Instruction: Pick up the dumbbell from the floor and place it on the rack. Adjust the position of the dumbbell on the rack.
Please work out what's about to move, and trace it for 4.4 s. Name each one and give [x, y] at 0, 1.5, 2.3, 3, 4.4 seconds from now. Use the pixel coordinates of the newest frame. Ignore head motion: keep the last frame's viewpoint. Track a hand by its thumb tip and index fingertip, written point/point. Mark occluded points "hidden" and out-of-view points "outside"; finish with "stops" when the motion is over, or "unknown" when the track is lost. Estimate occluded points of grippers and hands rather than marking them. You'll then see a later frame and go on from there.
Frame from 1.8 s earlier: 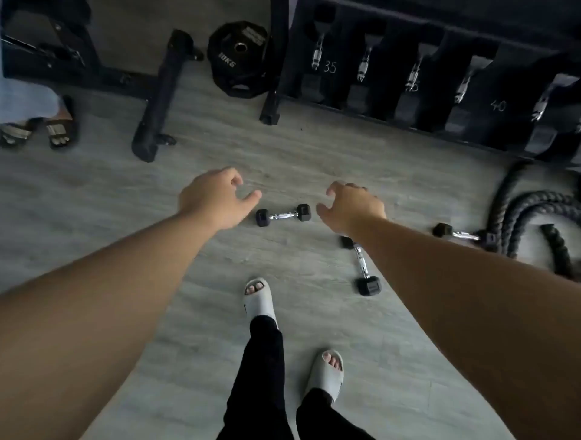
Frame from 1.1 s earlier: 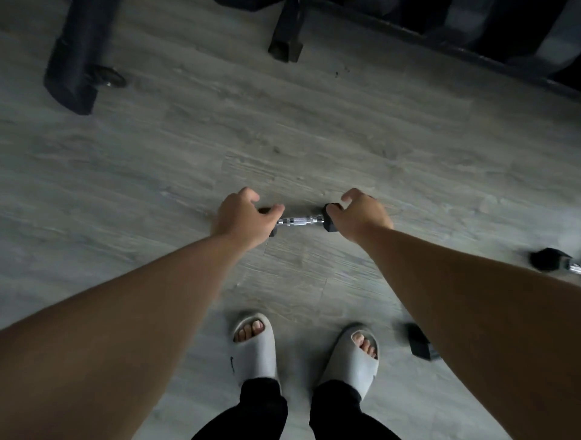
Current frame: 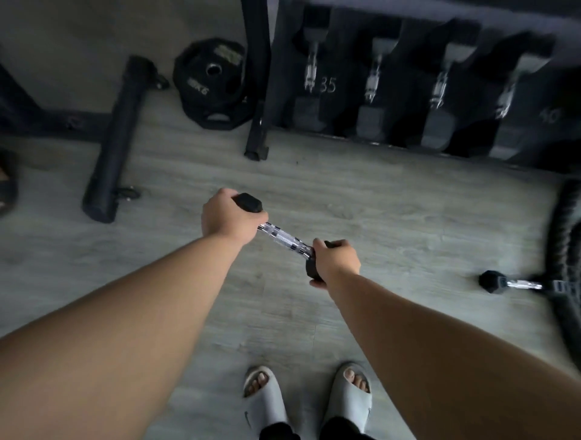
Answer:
small black hex dumbbell with chrome handle: [285, 239] outside outside outside outside
left hand: [267, 212]/[247, 200] outside outside outside outside
right hand: [314, 241]/[322, 245] outside outside outside outside

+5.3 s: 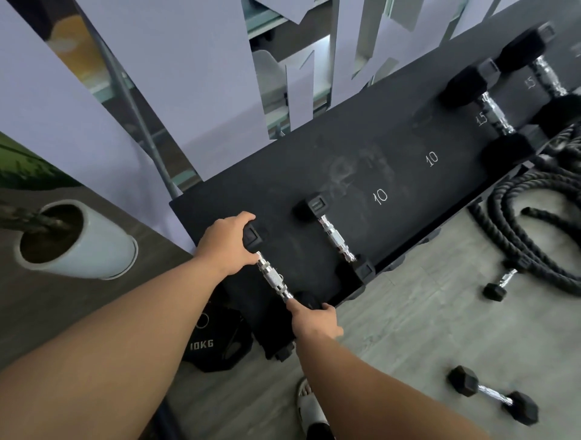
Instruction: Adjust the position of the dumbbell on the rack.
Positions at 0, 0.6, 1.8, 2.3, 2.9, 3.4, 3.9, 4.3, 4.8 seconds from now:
black hex dumbbell with chrome handle: [273, 277] [357, 224] [491, 135] [460, 138] [451, 143] [447, 154] [446, 155] [461, 147] [458, 150]
left hand: [259, 257]/[253, 217] [347, 195]/[340, 144] [486, 107]/[470, 63] [452, 117]/[435, 85] [442, 122]/[428, 92] [439, 133]/[428, 107] [437, 134]/[427, 107] [455, 127]/[440, 98] outside
right hand: [289, 297]/[320, 303] [374, 246]/[398, 260] [503, 157]/[510, 184] [473, 158]/[488, 177] [464, 160]/[478, 179] [459, 174]/[476, 191] [463, 171]/[479, 182] [498, 152]/[505, 152] outside

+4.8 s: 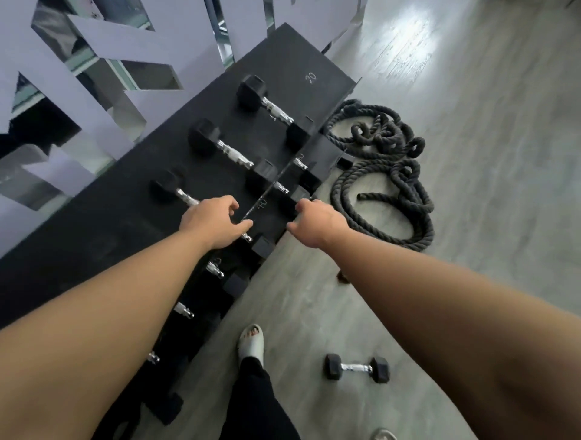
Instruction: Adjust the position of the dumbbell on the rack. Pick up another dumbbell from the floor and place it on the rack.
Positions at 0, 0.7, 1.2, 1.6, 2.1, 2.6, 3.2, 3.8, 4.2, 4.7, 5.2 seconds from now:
black hex dumbbell with chrome handle: [357, 367] [357, 367] [357, 367] [354, 368] [348, 371] [308, 337] [173, 275] [153, 259] [157, 268] stops
left hand: [253, 221]/[239, 209] [386, 373]/[365, 358] [349, 363]/[335, 360] [349, 358]/[328, 349] [340, 363]/[330, 352] [299, 328]/[285, 305] [146, 249]/[132, 205] [114, 225]/[112, 199] [120, 241]/[116, 225] [126, 239]/[119, 215] [129, 240]/[119, 214]
right hand: [288, 223]/[299, 210] [421, 372]/[423, 358] [390, 368]/[393, 366] [374, 356]/[382, 352] [368, 361]/[376, 363] [334, 338]/[343, 342] [198, 280]/[209, 295] [168, 266]/[169, 268] [149, 257]/[165, 256] [143, 254]/[163, 251] [143, 260]/[159, 260]

